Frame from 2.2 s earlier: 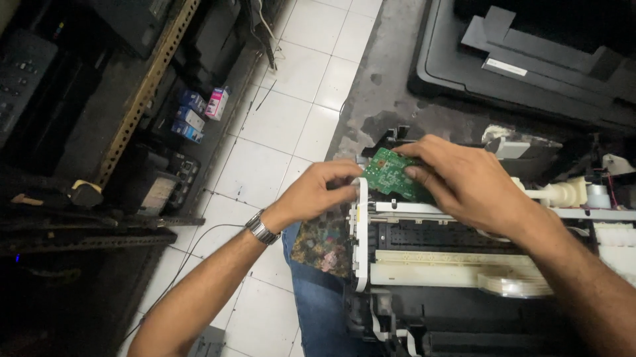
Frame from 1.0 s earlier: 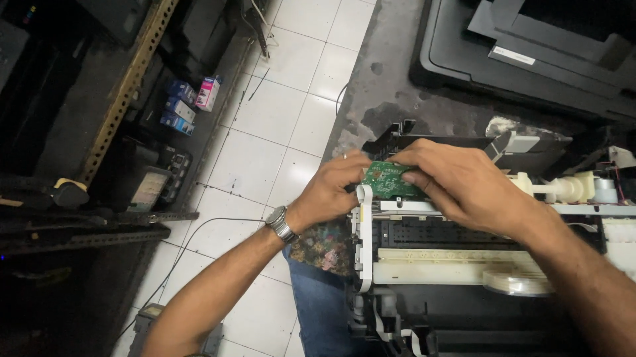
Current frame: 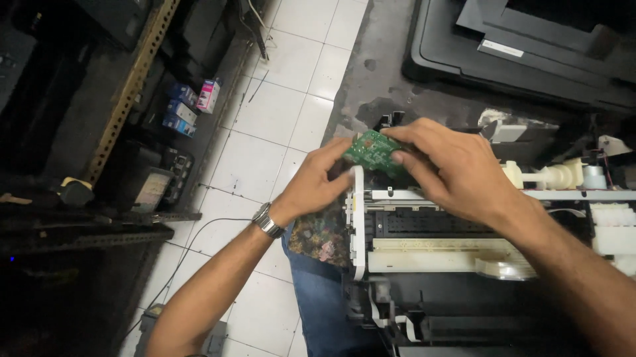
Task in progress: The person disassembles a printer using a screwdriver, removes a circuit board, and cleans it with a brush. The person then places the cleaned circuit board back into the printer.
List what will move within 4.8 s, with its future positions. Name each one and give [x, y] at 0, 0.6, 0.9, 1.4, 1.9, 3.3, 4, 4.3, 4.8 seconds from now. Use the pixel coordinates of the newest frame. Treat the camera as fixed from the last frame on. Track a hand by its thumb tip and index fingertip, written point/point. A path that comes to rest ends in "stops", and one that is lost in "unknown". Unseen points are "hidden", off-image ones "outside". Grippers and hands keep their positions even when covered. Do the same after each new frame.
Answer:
green circuit board: [376, 154] [430, 129] [438, 123] [573, 172] outside [594, 215] [563, 205] [576, 210] [573, 206]
metal shield plate: hidden hidden hidden hidden outside [605, 226] [569, 219] [582, 224] [578, 219]
left hand: [357, 170]/[367, 140] [329, 178]/[333, 166] [327, 198]/[335, 190] [519, 220]/[516, 186] outside [553, 216]/[544, 172] [531, 200]/[532, 170] [540, 206]/[539, 175] [543, 208]/[538, 175]
right hand: [397, 157]/[387, 134] [447, 125]/[443, 102] [464, 120]/[461, 98] [611, 190]/[602, 140] outside [598, 246]/outside [562, 243]/[614, 211] [579, 246]/[632, 220] [571, 241]/[625, 205]

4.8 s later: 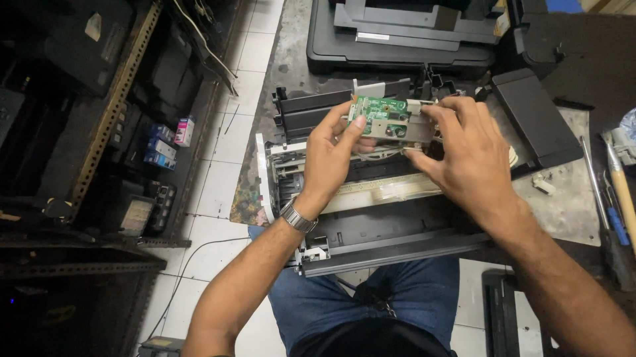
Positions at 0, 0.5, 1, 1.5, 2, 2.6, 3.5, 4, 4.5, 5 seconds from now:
green circuit board: [393, 119] [387, 122] [384, 122] [386, 121] [373, 124] [371, 122] [374, 124] [391, 128] stops
metal shield plate: [399, 128] [396, 131] [392, 131] [393, 131] [380, 138] [376, 141] [388, 144] [411, 175] [632, 141] [595, 141]
left hand: [359, 119]/[361, 101] [354, 117]/[357, 104] [351, 117]/[355, 116] [355, 123]/[357, 115] [359, 127]/[363, 120] [350, 122]/[356, 119] [362, 124]/[366, 121] [353, 119]/[358, 118] [356, 118]/[360, 116] [354, 116]/[358, 113]
right hand: [415, 152]/[427, 110] [408, 156]/[420, 115] [401, 155]/[427, 115] [388, 157]/[404, 106] [377, 149]/[387, 127] [367, 157]/[377, 132] [374, 160]/[387, 145] [414, 192]/[417, 181] [632, 147]/outside [585, 151]/[589, 143]

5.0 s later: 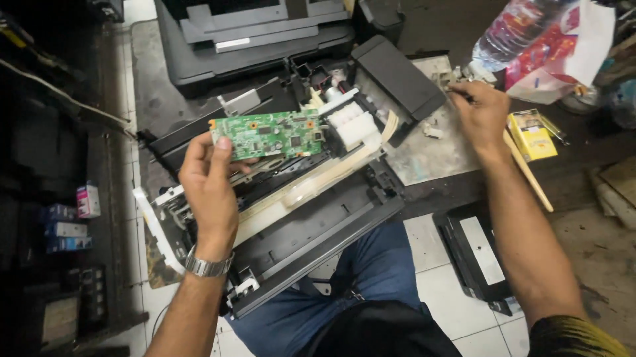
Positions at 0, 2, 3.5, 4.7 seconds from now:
green circuit board: [268, 135] [261, 135] [258, 120] [255, 144]
metal shield plate: [452, 82] [438, 73] stops
wooden-handled brush: [519, 161] [424, 174] [351, 213] [332, 198]
left hand: [220, 139]/[227, 132] [212, 143]/[221, 137] [221, 144]/[227, 140] [231, 153]/[195, 101]
right hand: [451, 92]/[450, 84] [452, 183]/[426, 169] [352, 181]/[342, 172] [324, 186]/[310, 158]

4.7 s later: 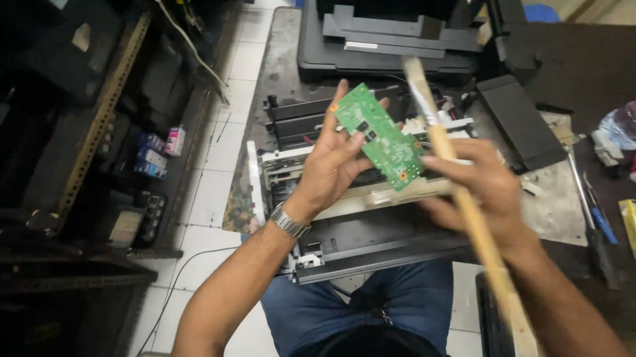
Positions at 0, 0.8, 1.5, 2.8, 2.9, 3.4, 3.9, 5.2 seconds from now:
green circuit board: [380, 136] [374, 137] [370, 131] [360, 136] [381, 146] [483, 151] [485, 147] [462, 152]
metal shield plate: [559, 128] [559, 128] [559, 128] [559, 128] [559, 128] [559, 128] [567, 142] [420, 129]
wooden-handled brush: [467, 203] [533, 131] [493, 213] [614, 196] [613, 201] [630, 157] [599, 147] hidden
left hand: [360, 136]/[341, 83] [353, 125]/[367, 98] [346, 120]/[363, 96] [359, 117]/[369, 105] [396, 132]/[385, 102] [473, 167]/[510, 116] [494, 160]/[504, 102] [403, 102]/[447, 97]
right hand: [430, 195]/[431, 164] [534, 144]/[523, 128] [468, 197]/[456, 194] [601, 184]/[609, 204] [601, 187]/[605, 210] [595, 156]/[599, 162] [577, 140]/[588, 150] outside

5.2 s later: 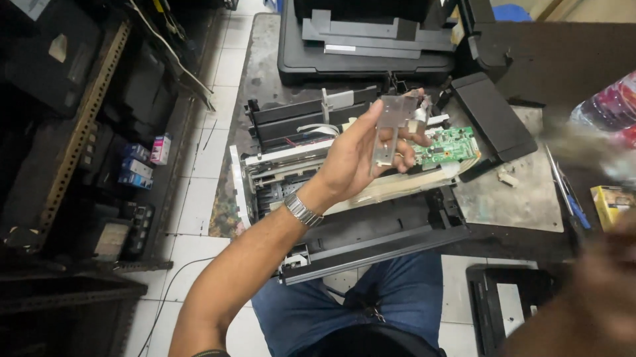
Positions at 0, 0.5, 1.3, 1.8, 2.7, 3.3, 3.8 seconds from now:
metal shield plate: [397, 129] [389, 133] [389, 133] [390, 129] [394, 134] [388, 134] [382, 144]
wooden-handled brush: hidden [495, 227] [508, 226] [501, 239] [498, 228] [504, 227] [497, 199]
left hand: [379, 103]/[421, 97] [368, 105]/[414, 120] [365, 104]/[403, 114] [366, 107]/[405, 108] [370, 110]/[406, 119] [364, 104]/[411, 111] [363, 106]/[416, 126]
right hand: [630, 225]/[621, 217] [520, 211]/[501, 223] [513, 204]/[492, 195] [491, 206]/[474, 201] [489, 202]/[468, 196] [484, 202]/[463, 197] [483, 182]/[467, 173]

